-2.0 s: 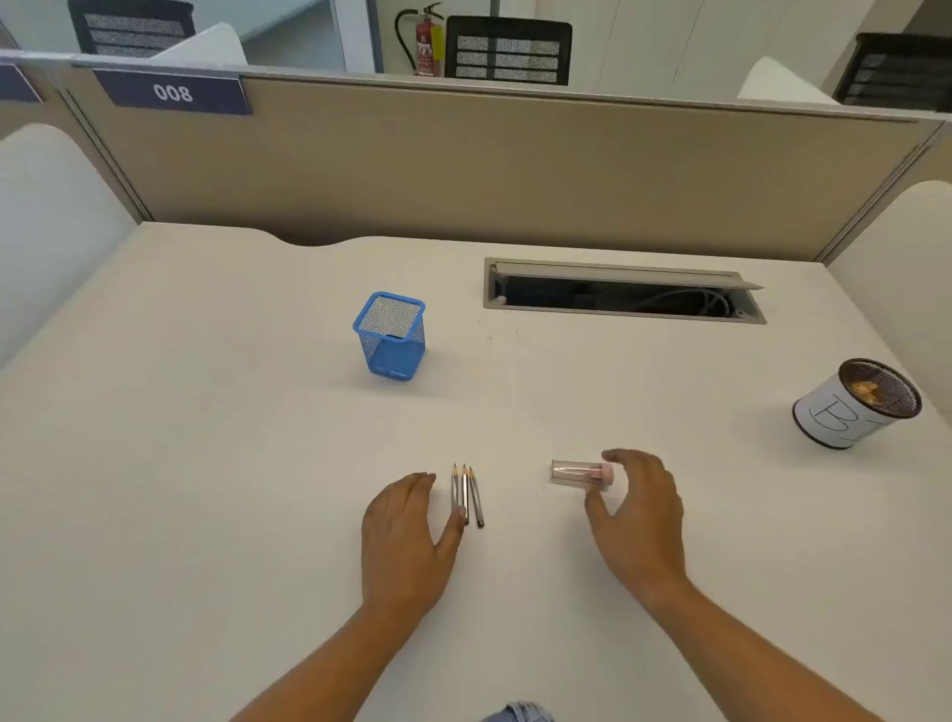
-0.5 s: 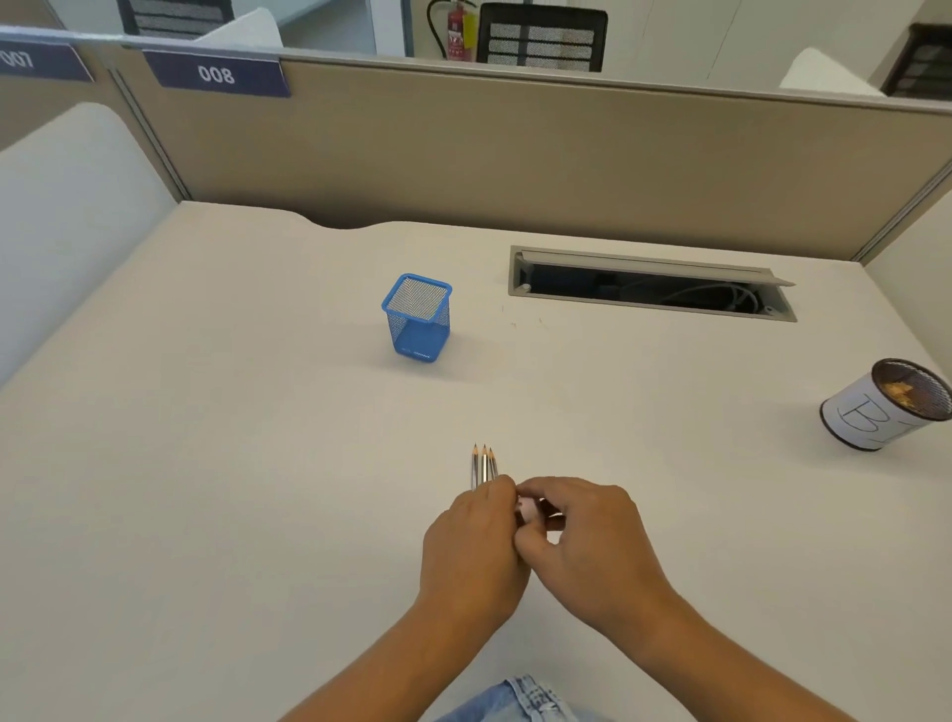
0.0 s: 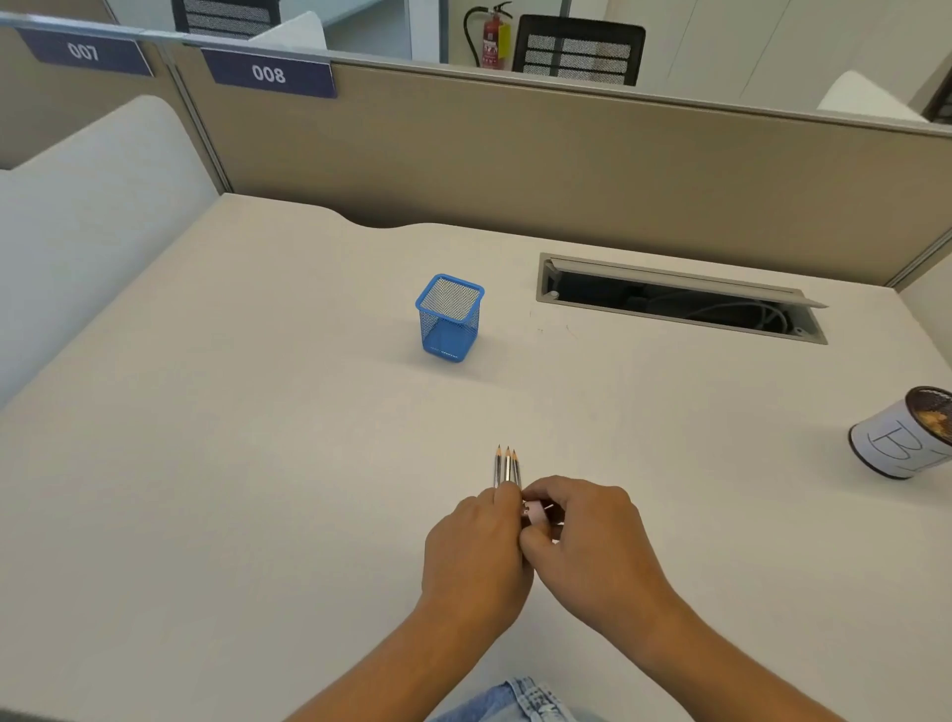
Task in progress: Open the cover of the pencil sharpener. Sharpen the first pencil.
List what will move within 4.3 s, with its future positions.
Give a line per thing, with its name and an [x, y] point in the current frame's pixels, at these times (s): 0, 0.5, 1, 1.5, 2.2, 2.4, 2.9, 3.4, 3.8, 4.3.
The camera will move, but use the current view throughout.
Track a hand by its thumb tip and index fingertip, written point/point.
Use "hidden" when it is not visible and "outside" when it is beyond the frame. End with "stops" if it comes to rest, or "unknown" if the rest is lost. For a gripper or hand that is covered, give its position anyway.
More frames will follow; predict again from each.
pink-capped clear pencil sharpener: [533, 514] [522, 510] [513, 480] [469, 463] [502, 482] [527, 490] [583, 530] [592, 527] [594, 544] [610, 529]
short striped pencil: [516, 469] [516, 469] [516, 469] [516, 469] [590, 469] [607, 492] [645, 531] [649, 527] hidden hidden
left hand: [531, 510]/[523, 499] [528, 502]/[513, 495] [528, 493]/[528, 475] [463, 481]/[480, 460] [504, 502]/[520, 473] [527, 508]/[547, 480] [583, 544]/[615, 502] [603, 539]/[612, 506] [597, 552]/[617, 523] [613, 542]/[635, 503]
right hand: [530, 519]/[510, 506] [521, 516]/[534, 518] [520, 512]/[521, 497] [511, 490]/[531, 471] [601, 490]/[595, 481] [618, 513]/[614, 501] [657, 545]/[650, 538] [662, 527]/[641, 525] [635, 528]/[664, 596] [658, 504]/[674, 560]

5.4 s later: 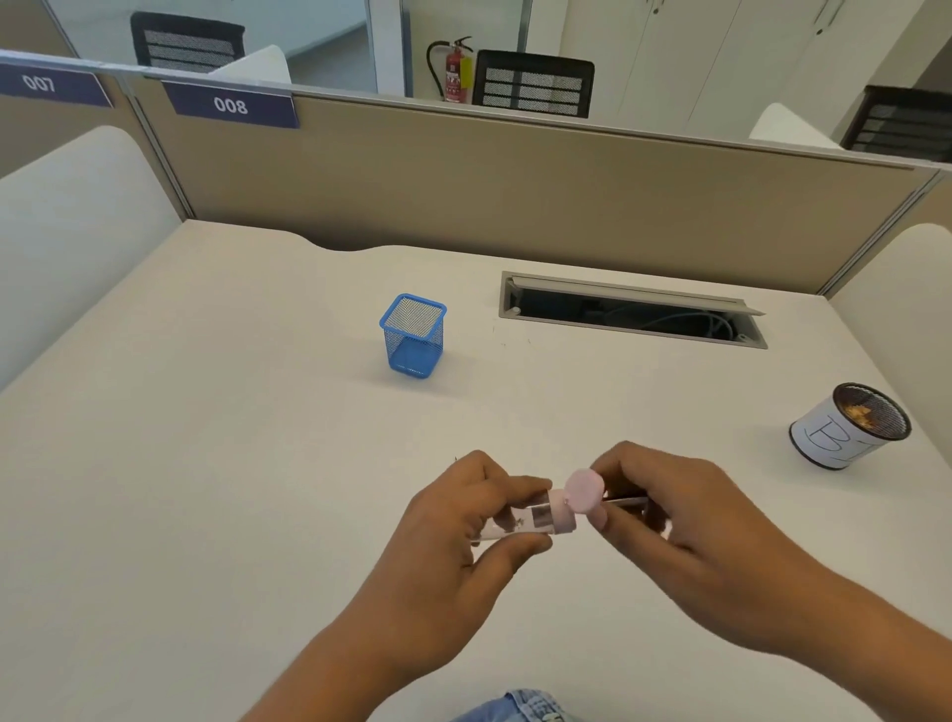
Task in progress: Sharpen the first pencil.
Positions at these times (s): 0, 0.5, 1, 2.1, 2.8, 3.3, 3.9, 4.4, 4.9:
pink-capped clear pencil sharpener: [538, 515] [560, 517] [548, 487] [582, 488] [563, 494] [550, 484] [538, 480] [559, 499] [554, 487]
short striped pencil: [623, 502] hidden hidden hidden hidden [622, 477] [608, 472] stops
left hand: [548, 528]/[563, 483] [551, 524]/[570, 475] [562, 502]/[578, 462] [564, 486]/[583, 443] [543, 498]/[567, 445] [567, 504]/[582, 452] [544, 495]/[557, 448] [550, 503]/[560, 460] [555, 494]/[563, 449]
right hand: [584, 500]/[578, 516] [578, 501]/[625, 550] [607, 470]/[615, 481] [608, 463]/[654, 520] [593, 461]/[638, 524] [621, 477]/[614, 479] [574, 481]/[586, 498] [576, 477]/[627, 520] [596, 462]/[619, 509]

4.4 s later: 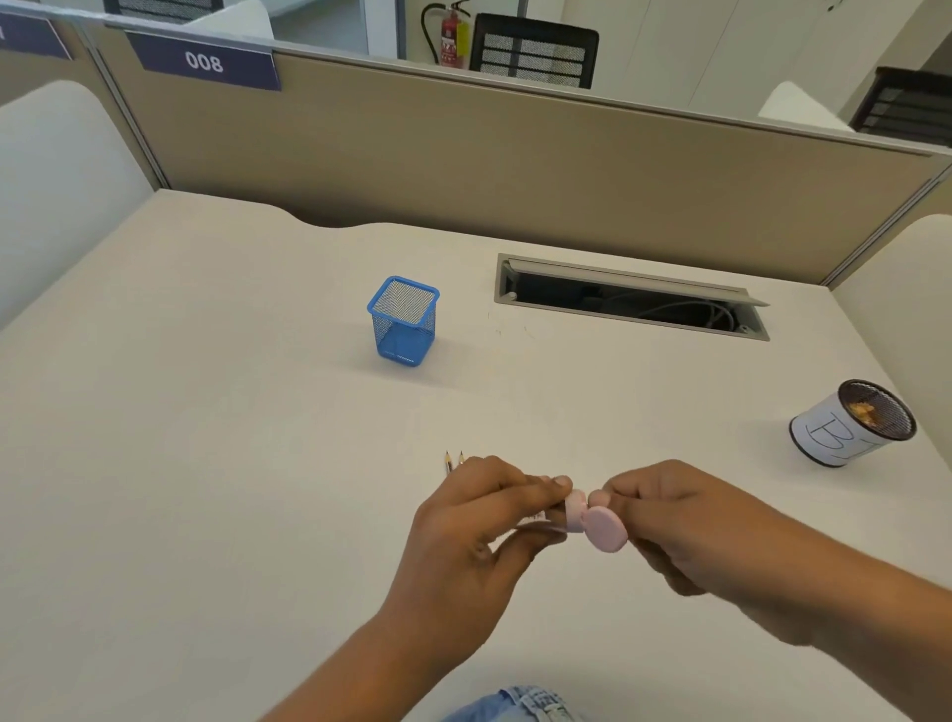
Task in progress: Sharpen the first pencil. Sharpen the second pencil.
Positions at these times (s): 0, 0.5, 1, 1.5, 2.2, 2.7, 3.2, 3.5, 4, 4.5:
pink-capped clear pencil sharpener: [562, 514] [557, 501] [550, 502] [570, 510] [538, 494] [511, 495] [507, 517] [508, 523] [474, 551] [419, 592]
short striped pencil: [616, 491] [613, 492] [610, 493] [592, 507] [595, 492] [575, 446] [549, 456] [549, 459] [547, 465] [545, 472]
short striped pencil: [461, 457] [461, 457] [461, 457] [461, 457] [461, 457] [461, 457] [461, 457] [461, 457] [461, 457] [457, 485]
left hand: [552, 517]/[564, 471] [557, 508]/[568, 459] [546, 507]/[554, 468] [555, 496]/[560, 481] [531, 505]/[531, 473] [520, 511]/[534, 483] [518, 533]/[523, 502] [518, 539]/[522, 513] [486, 569]/[485, 532] [433, 617]/[433, 566]
right hand: [580, 489]/[637, 540] [607, 477]/[628, 527] [584, 486]/[606, 516] [593, 491]/[637, 545] [592, 476]/[632, 537] [580, 456]/[575, 465] [557, 473]/[553, 469] [553, 472]/[557, 470] [475, 489]/[488, 470] [460, 499]/[465, 476]

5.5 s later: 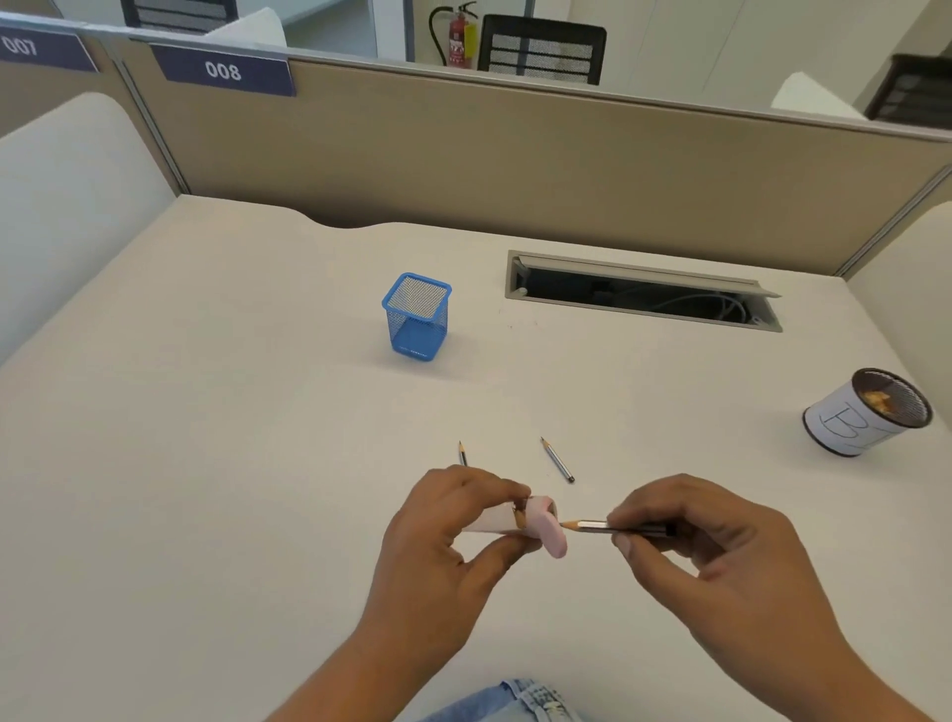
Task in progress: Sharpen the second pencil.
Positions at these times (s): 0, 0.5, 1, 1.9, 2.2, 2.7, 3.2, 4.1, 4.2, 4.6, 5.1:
pink-capped clear pencil sharpener: [516, 518] [549, 518] [552, 529] [554, 522] [540, 522] [546, 506] [569, 531] [583, 520] [583, 513] [563, 500] [565, 502]
short striped pencil: [613, 527] [667, 518] [640, 517] [646, 503] [620, 499] [634, 474] hidden hidden hidden hidden [695, 461]
left hand: [529, 536]/[528, 496] [561, 533]/[564, 492] [585, 547]/[578, 504] [590, 550]/[591, 509] [575, 550]/[570, 496] [573, 532]/[560, 489] [577, 530]/[574, 494] [587, 511]/[583, 483] [588, 512]/[579, 484] [590, 517]/[577, 488] [578, 515]/[568, 488]
right hand: [621, 548]/[613, 543] [651, 533]/[645, 525] [647, 505]/[616, 501] [633, 497]/[633, 497] [607, 501]/[623, 530] [597, 486]/[602, 513] [600, 502]/[640, 560] [603, 494]/[647, 549] [597, 487]/[654, 542] [635, 483]/[643, 508] [616, 474]/[624, 520]

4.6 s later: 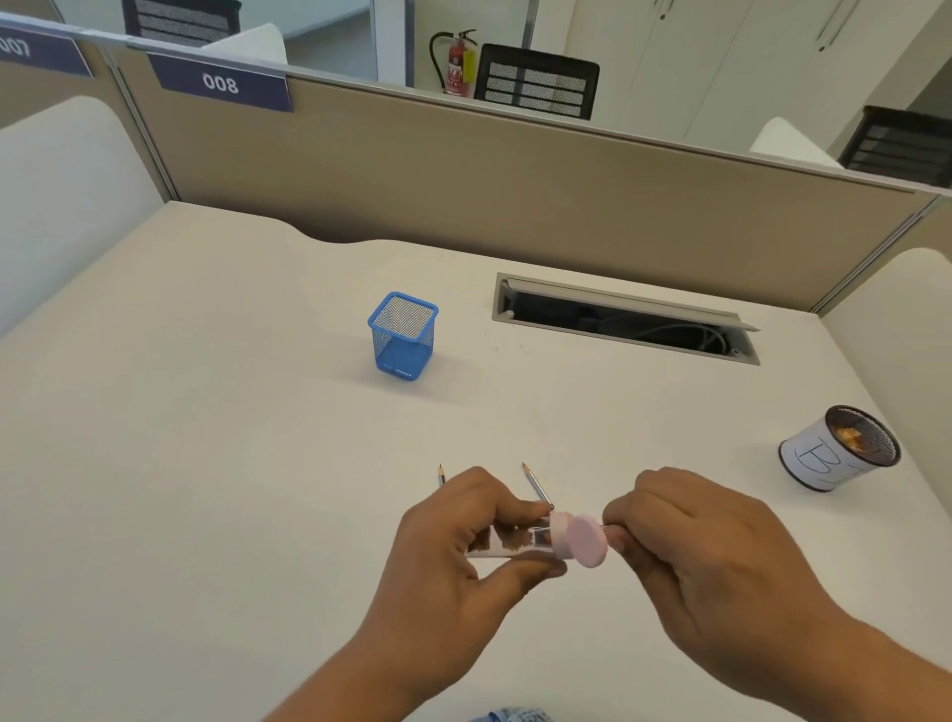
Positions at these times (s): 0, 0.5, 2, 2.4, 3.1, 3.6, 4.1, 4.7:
pink-capped clear pencil sharpener: [537, 537] [539, 539] [560, 537] [561, 530] [533, 520] [554, 541] [530, 511] [552, 550]
short striped pencil: hidden [650, 531] [598, 534] [601, 522] [583, 513] [581, 546] [575, 502] [579, 556]
left hand: [563, 555]/[552, 526] [552, 552]/[542, 525] [564, 541]/[564, 519] [576, 538]/[566, 526] [553, 527]/[539, 509] [537, 521]/[542, 517] [547, 520]/[532, 498] [530, 524]/[537, 519]
right hand: [609, 522]/[617, 547] [590, 514]/[597, 560] [591, 505]/[626, 578] [610, 518]/[626, 556] [594, 526]/[597, 527] [585, 541]/[614, 574] [594, 511]/[601, 523] [576, 556]/[614, 578]

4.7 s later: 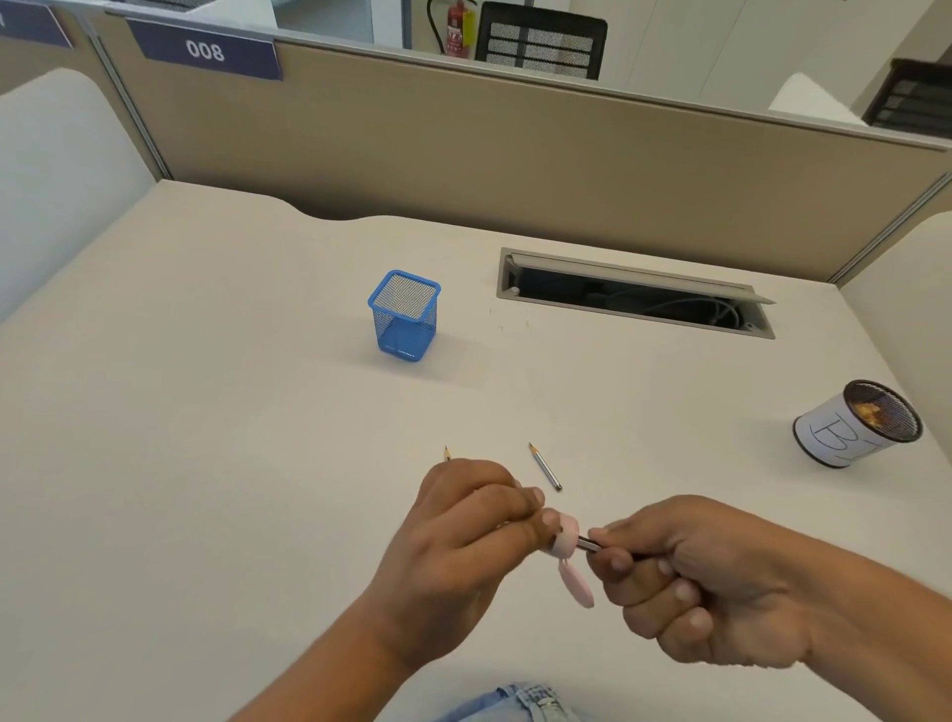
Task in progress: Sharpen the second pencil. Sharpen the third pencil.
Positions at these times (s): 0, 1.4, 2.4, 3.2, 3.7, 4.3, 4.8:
pink-capped clear pencil sharpener: [562, 537] [483, 507] [457, 528] [419, 553] [481, 553] [512, 571] [522, 558]
short striped pencil: [591, 545] [578, 453] [573, 463] stops
short striped pencil: [446, 454] [446, 454] [446, 454] [504, 521] [570, 558] [572, 567] [611, 550]
left hand: [539, 510]/[546, 505] [495, 522]/[492, 495] [475, 543]/[472, 523] [455, 569]/[433, 534] [509, 573]/[494, 535] [543, 601]/[543, 556] [554, 587]/[535, 536]
right hand: [587, 542]/[627, 566] [591, 467]/[582, 463] [497, 466]/[504, 464] [525, 537]/[505, 537] [587, 570]/[564, 569] [579, 551]/[597, 576] [593, 547]/[596, 561]

